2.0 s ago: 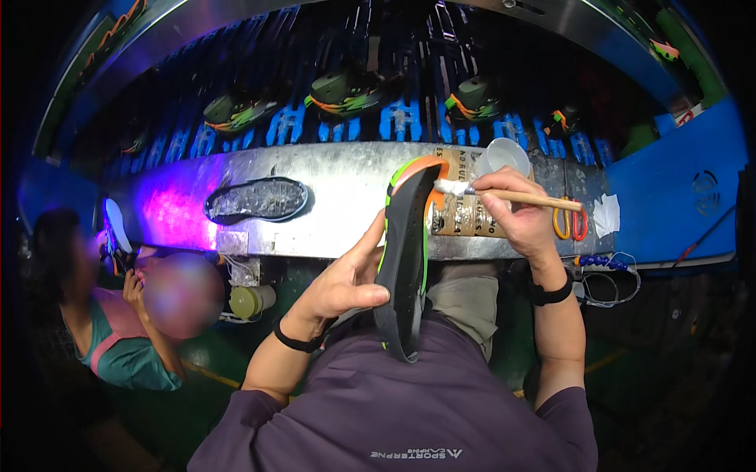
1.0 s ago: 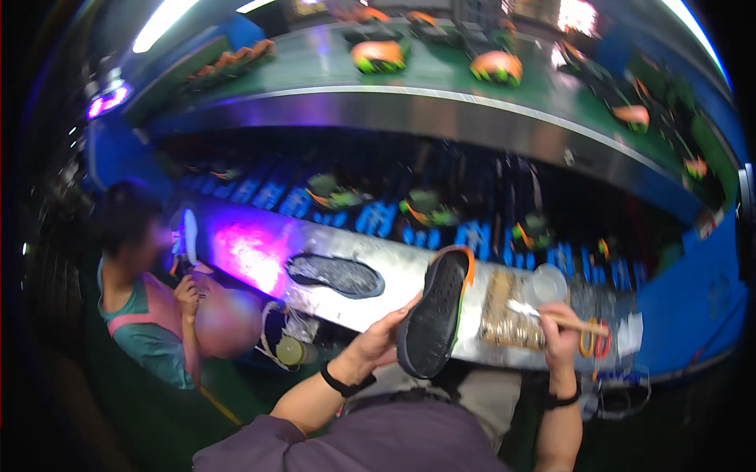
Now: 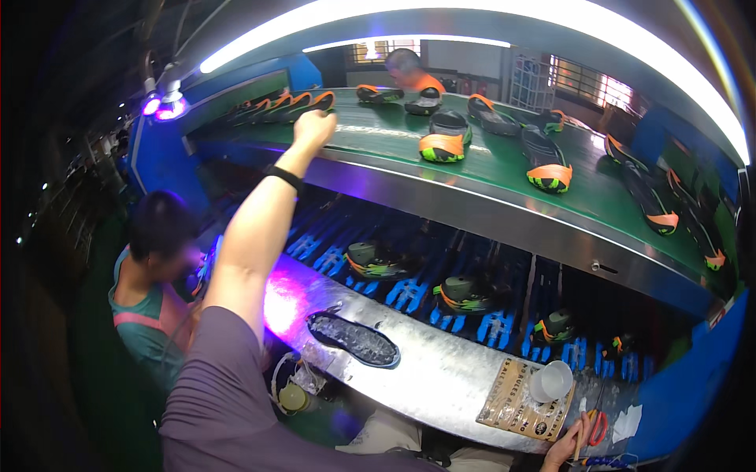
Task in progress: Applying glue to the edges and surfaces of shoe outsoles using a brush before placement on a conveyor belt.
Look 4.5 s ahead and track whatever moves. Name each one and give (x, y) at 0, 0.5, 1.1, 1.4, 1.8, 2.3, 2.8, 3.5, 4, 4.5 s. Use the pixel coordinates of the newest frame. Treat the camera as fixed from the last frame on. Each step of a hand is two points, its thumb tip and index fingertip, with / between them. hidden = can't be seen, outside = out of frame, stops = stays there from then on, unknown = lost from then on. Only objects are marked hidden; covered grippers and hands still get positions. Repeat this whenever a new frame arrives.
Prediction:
wooden-handled glue brush: (581, 434) (575, 432) (572, 423) (604, 410) (569, 375) (574, 398) (499, 427) (486, 440) (479, 454) (496, 407)
black outsole with orange heel: (312, 106) (288, 116) (271, 121) (300, 216) (410, 441) (422, 418) (438, 419) (435, 411) (427, 402) (432, 412)
left hand: (321, 119)/(314, 117) (275, 127)/(259, 108) (248, 121)/(241, 126) (293, 164)/(298, 152) (406, 400)/(430, 402) (402, 438)/(424, 400) (422, 449)/(439, 403) (421, 444)/(432, 389) (416, 435)/(425, 381) (417, 444)/(433, 388)
right hand: (580, 419)/(586, 412) (574, 422)/(578, 414) (572, 418)/(575, 409) (595, 402)/(597, 394) (561, 379)/(561, 379) (555, 393)/(553, 389) (481, 420)/(482, 413) (468, 429)/(470, 425) (459, 444)/(461, 440) (481, 399)/(485, 389)

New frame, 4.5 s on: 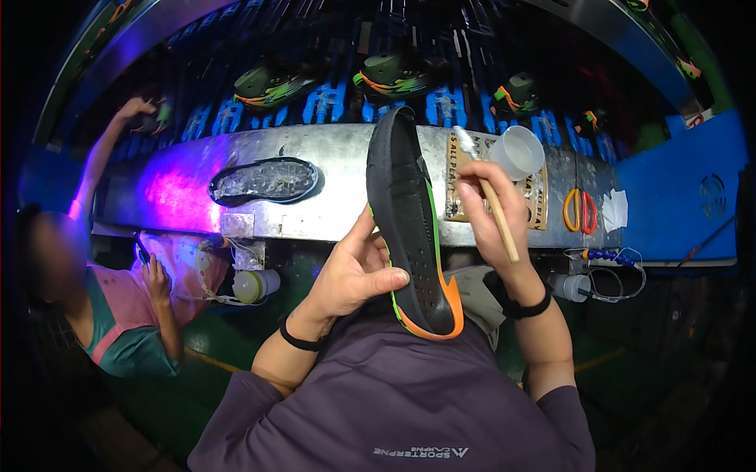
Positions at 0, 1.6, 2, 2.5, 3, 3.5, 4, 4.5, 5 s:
wooden-handled glue brush: (489, 196) (511, 204) (477, 228) (464, 256) (544, 178) (545, 142) (482, 245) (476, 267) (483, 239)
black outsole with orange heel: (410, 224) (380, 206) (387, 199) (379, 193) (370, 207) (389, 260) (335, 193) (334, 261) (353, 176)
left hand: (409, 278)/(397, 192) (374, 252)/(361, 174) (384, 252)/(358, 162) (378, 245)/(351, 157) (363, 245)/(362, 186) (356, 321)/(387, 243) (364, 270)/(362, 203) (371, 259)/(363, 201) (374, 280)/(365, 197)
right hand: (465, 188)/(465, 174) (493, 191)/(483, 171) (446, 224)/(443, 208) (436, 249)/(434, 241) (517, 173)/(518, 167) (526, 145)/(529, 146) (458, 247)/(452, 231) (447, 266)/(440, 252) (454, 242)/(449, 232)

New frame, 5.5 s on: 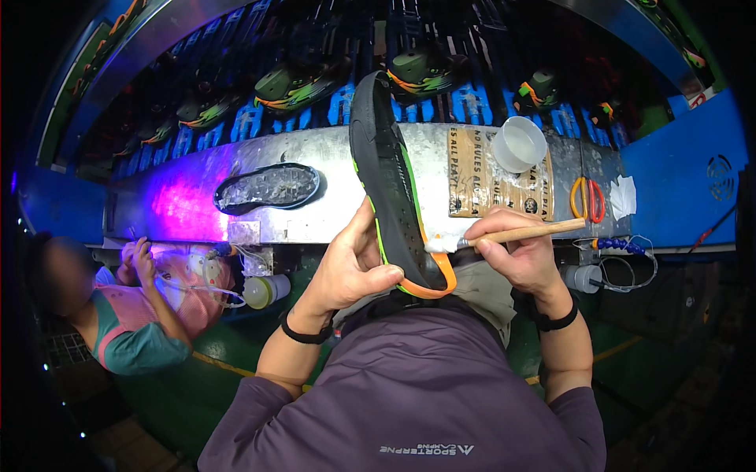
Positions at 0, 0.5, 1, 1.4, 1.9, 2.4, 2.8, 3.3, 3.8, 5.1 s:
wooden-handled glue brush: (508, 235) (510, 232) (523, 256) (540, 250) (540, 240) (535, 228) (496, 225) (475, 232) (471, 224) (546, 187)
black outsole with orange heel: (396, 186) (397, 187) (380, 174) (426, 244) (382, 162) outside outside outside outside hidden
black outsole with orange heel: hidden hidden hidden hidden (104, 29) (104, 29) (104, 29) (117, 27) (108, 39) (353, 241)
left hand: (406, 271)/(389, 186) (406, 273)/(393, 187) (407, 283)/(376, 181) (407, 284)/(397, 209) (310, 236)/(356, 147) (158, 1)/outside (130, 23)/(121, 16) (111, 52)/(96, 56) (96, 68)/(91, 90) (344, 281)/(361, 227)
right hand: (480, 247)/(472, 237) (479, 243)/(474, 233) (495, 262)/(489, 251) (503, 259)/(494, 256) (530, 239)/(521, 231) (523, 223)/(516, 218) (476, 224)/(472, 217) (459, 231)/(455, 224) (454, 222)/(449, 216) (520, 181)/(516, 170)

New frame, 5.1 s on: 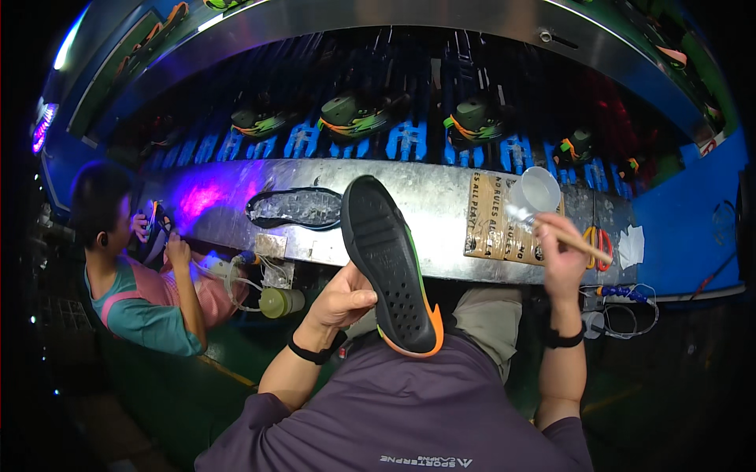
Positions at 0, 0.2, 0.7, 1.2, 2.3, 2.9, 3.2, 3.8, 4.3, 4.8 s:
wooden-handled glue brush: (563, 236) (510, 271) (482, 274) (481, 277) (478, 297) (565, 194) (562, 185) (479, 292) (475, 286) (547, 213)
black outsole with orange heel: (390, 265) (402, 262) (413, 267) (409, 261) (387, 237) (398, 288) (398, 281) (379, 214) stops
left hand: (376, 299)/(396, 254) (398, 303)/(408, 255) (413, 313)/(415, 265) (410, 309)/(408, 258) (378, 271)/(387, 214) (372, 314)/(400, 279) (368, 339)/(401, 282) (375, 297)/(377, 219) (374, 291)/(382, 216) (371, 297)/(385, 234)
right hand: (541, 229)/(538, 218) (484, 267)/(484, 253) (460, 263)/(459, 248) (458, 265)/(459, 254) (449, 295)/(445, 288) (545, 192)/(543, 189) (547, 188)/(547, 189) (451, 298)/(445, 290) (446, 287)/(439, 280) (519, 207)/(517, 199)

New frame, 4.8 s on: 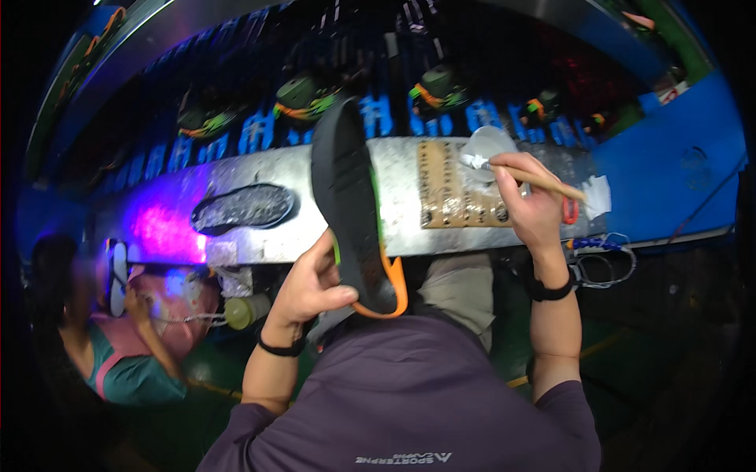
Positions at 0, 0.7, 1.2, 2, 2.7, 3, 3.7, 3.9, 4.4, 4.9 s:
wooden-handled glue brush: (526, 178) (522, 153) (467, 254) (462, 236) (461, 248) (463, 267) (464, 265) (483, 254) (495, 243) (530, 212)
black outsole with orange heel: (353, 208) (334, 206) (334, 192) (350, 200) (328, 189) (312, 229) (344, 296) (329, 201) (336, 215) (315, 210)
left hand: (356, 296)/(355, 223) (349, 289)/(353, 232) (351, 279)/(353, 220) (355, 284)/(365, 228) (343, 284)/(347, 222) (362, 291)/(352, 230) (370, 284)/(361, 226) (359, 282)/(321, 198) (326, 270)/(324, 198) (281, 246)/(323, 206)
right hand: (495, 175)/(493, 167) (513, 148)/(512, 146) (444, 261)/(435, 253) (430, 245)/(421, 240) (433, 254)/(423, 247) (434, 268)/(427, 261) (437, 268)/(428, 260) (467, 260)/(455, 249) (486, 242)/(476, 229) (520, 202)/(520, 187)

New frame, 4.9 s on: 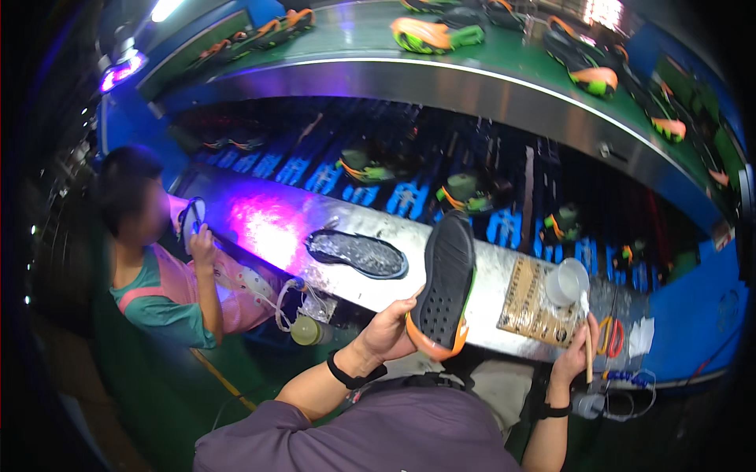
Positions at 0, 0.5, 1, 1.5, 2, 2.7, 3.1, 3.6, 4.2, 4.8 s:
wooden-handled glue brush: (588, 339) (590, 343) (589, 338) (589, 333) (583, 335) (595, 335) (593, 285) (589, 296) (505, 344) (499, 344)
black outsole with orange heel: (444, 286) (360, 12) (349, 24) (349, 24) (349, 24) (349, 24) (349, 24) hidden hidden hidden
black outsole with orange heel: (285, 31) (285, 31) (285, 31) (285, 31) (278, 31) (332, 271) (429, 354) (429, 315) (444, 324) (443, 318)
left hand: (413, 302)/(451, 285) (293, 36)/(362, 15) (319, 38)/(284, 24) (295, 37)/(267, 26) (266, 46)/(249, 50) (279, 181)/(298, 182) (408, 338)/(446, 335) (424, 353)/(438, 323) (445, 368)/(451, 333) (444, 366)/(451, 330)

